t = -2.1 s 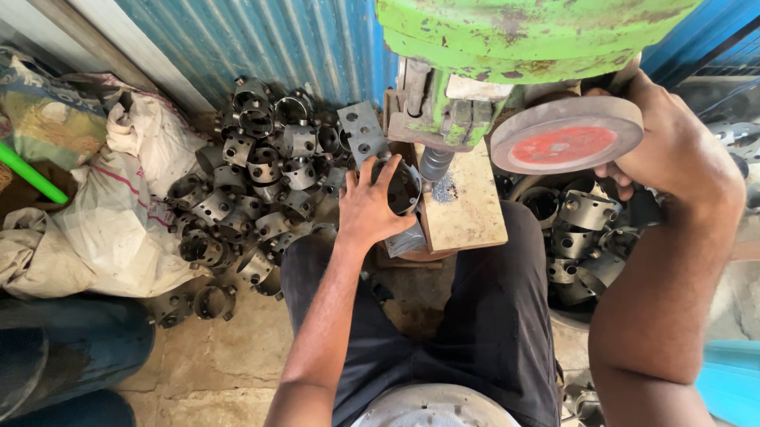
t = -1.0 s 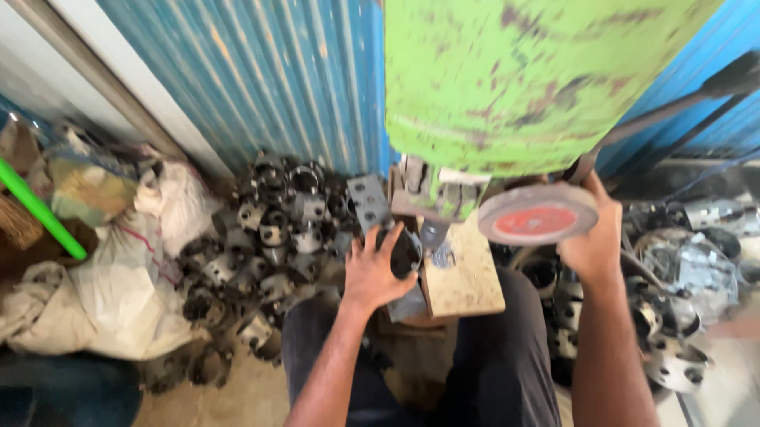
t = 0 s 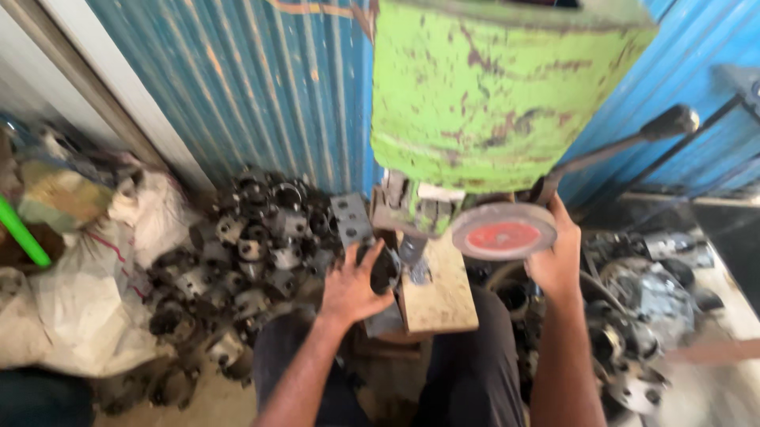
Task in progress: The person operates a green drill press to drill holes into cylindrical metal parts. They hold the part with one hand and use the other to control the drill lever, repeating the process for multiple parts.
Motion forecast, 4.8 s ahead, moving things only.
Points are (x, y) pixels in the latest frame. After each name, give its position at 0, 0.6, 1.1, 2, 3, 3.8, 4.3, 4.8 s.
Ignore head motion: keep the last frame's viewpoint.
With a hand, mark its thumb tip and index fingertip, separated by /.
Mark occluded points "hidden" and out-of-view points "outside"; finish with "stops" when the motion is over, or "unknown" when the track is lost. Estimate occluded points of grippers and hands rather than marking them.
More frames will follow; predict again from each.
right hand: (526, 220)/(532, 189) (519, 221)/(533, 187) (521, 219)/(533, 184) (525, 212)/(516, 204) (536, 209)/(531, 211) (525, 217)/(522, 195) (530, 217)/(526, 221) (525, 221)/(525, 214)

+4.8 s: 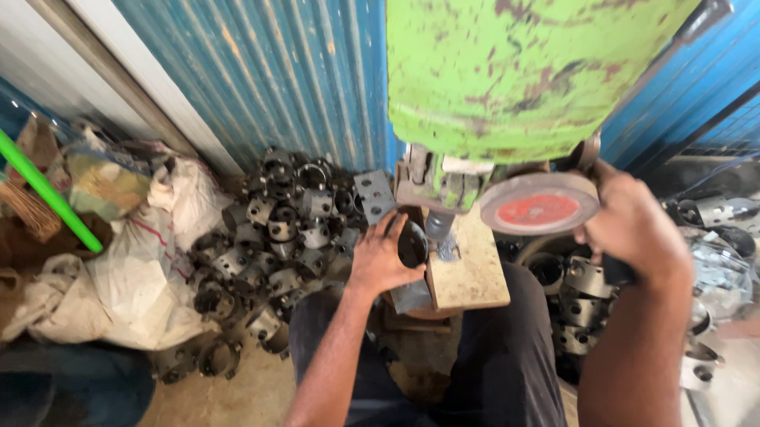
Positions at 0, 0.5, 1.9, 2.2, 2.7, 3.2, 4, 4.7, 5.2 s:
left hand: (419, 271)/(402, 215) (422, 271)/(403, 214) (421, 272)/(404, 213) (419, 273)/(403, 214) (417, 274)/(405, 213) (415, 261)/(375, 215) (420, 265)/(400, 212) stops
right hand: (572, 197)/(571, 188) (567, 210)/(566, 183) (572, 200)/(555, 192) (571, 201)/(554, 197) (558, 196)/(546, 180) (582, 181)/(578, 200) (580, 189)/(563, 186) (574, 199)/(565, 190) (573, 197)/(570, 205)

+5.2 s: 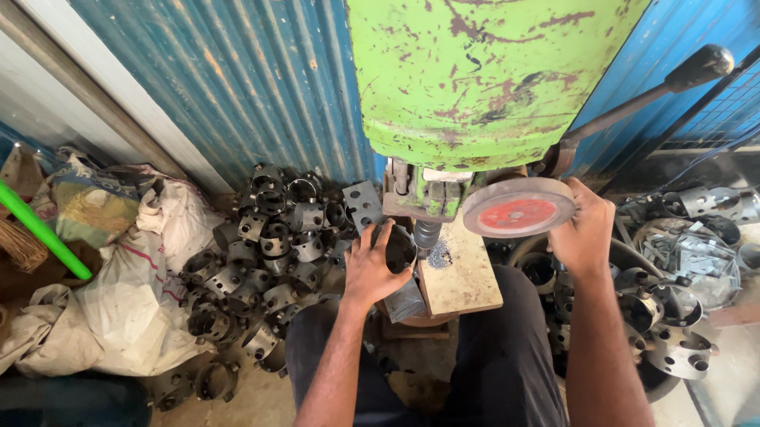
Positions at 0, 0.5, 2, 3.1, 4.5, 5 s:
perforated metal ring: hidden hidden hidden hidden (529, 294) (391, 281)
drill press feed lever with black grips: (562, 154) (563, 155) (570, 148) (602, 155) (579, 151) (566, 150)
left hand: (409, 272)/(388, 220) (408, 272)/(390, 221) (411, 272)/(391, 214) (596, 293)/(555, 204) (671, 320)/(662, 256) (661, 304)/(656, 249)
right hand: (549, 195)/(547, 203) (549, 194)/(547, 201) (606, 206)/(605, 187) (626, 262)/(626, 206) (516, 352)/(528, 288) (375, 327)/(372, 276)

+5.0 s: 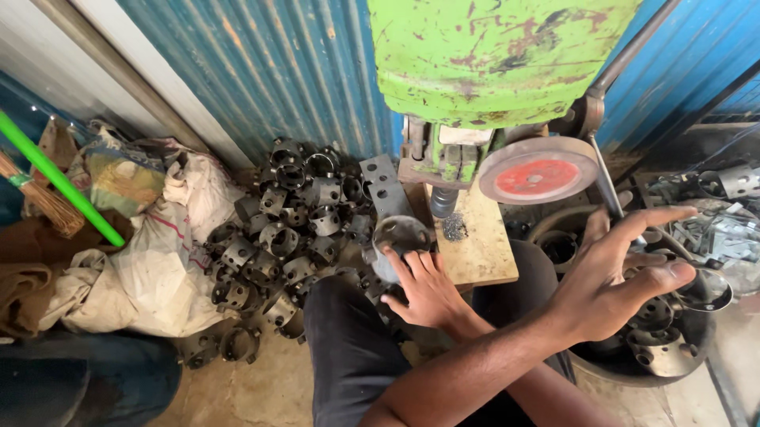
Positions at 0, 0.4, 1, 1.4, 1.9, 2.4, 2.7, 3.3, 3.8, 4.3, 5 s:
perforated metal ring: (401, 246) (404, 237) (400, 237) (408, 234) (411, 230) stops
drill press feed lever with black grips: (590, 113) (590, 115) (598, 116) (600, 111) (605, 116) (605, 117) (601, 116) stops
left hand: (682, 272)/(681, 218) (675, 279)/(674, 223) (696, 348)/(692, 232) (431, 249)/(386, 196) (429, 254)/(402, 196) (429, 253)/(401, 196) (429, 252)/(401, 196) (429, 252)/(402, 197) (431, 251)/(404, 197) stops
right hand: (385, 296)/(384, 245) (406, 277)/(399, 239) (668, 98)/(589, 91) (584, 119)/(574, 102) (569, 132)/(578, 82) (571, 142)/(598, 90) (567, 134)/(593, 90) (565, 132)/(599, 101) (563, 131)/(589, 107) (560, 133)/(596, 103) (552, 133)/(594, 102)

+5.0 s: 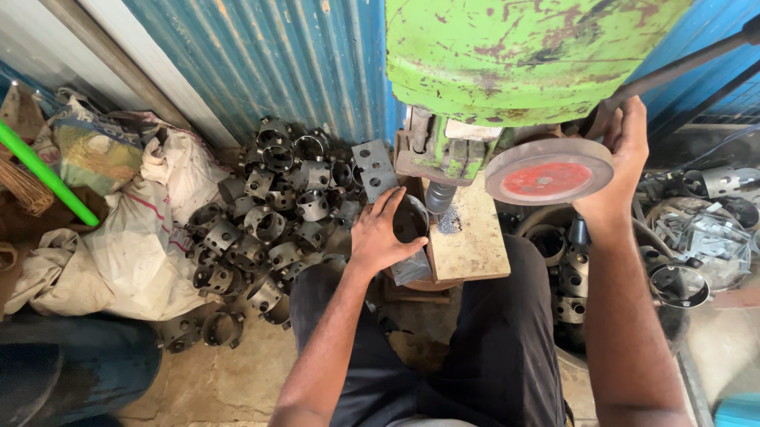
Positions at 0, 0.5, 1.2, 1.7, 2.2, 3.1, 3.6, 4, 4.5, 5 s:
left hand: (421, 243)/(401, 187) (419, 247)/(402, 189) (417, 245)/(402, 189) (417, 246)/(402, 191) (420, 241)/(388, 191) (407, 245)/(385, 184) stops
right hand: (554, 131)/(599, 101) (551, 132)/(603, 94) (554, 134)/(608, 92) (552, 133)/(602, 92) (565, 127)/(592, 110) (560, 133)/(600, 109) (557, 140)/(601, 108) (560, 133)/(602, 115) (552, 134)/(599, 105) (579, 115)/(585, 98)

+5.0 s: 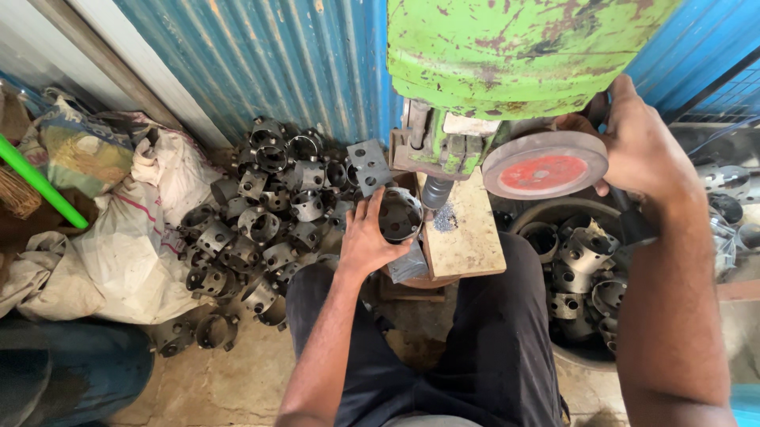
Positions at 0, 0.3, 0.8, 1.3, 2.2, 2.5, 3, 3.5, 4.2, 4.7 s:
right hand: (573, 113)/(578, 96) (555, 130)/(597, 104) (555, 139)/(594, 104) (554, 128)/(594, 105) (555, 123)/(590, 103) (558, 131)/(592, 103) (555, 125)/(592, 105) (551, 123)/(594, 95) (549, 126)/(591, 91) (553, 124)/(587, 90)

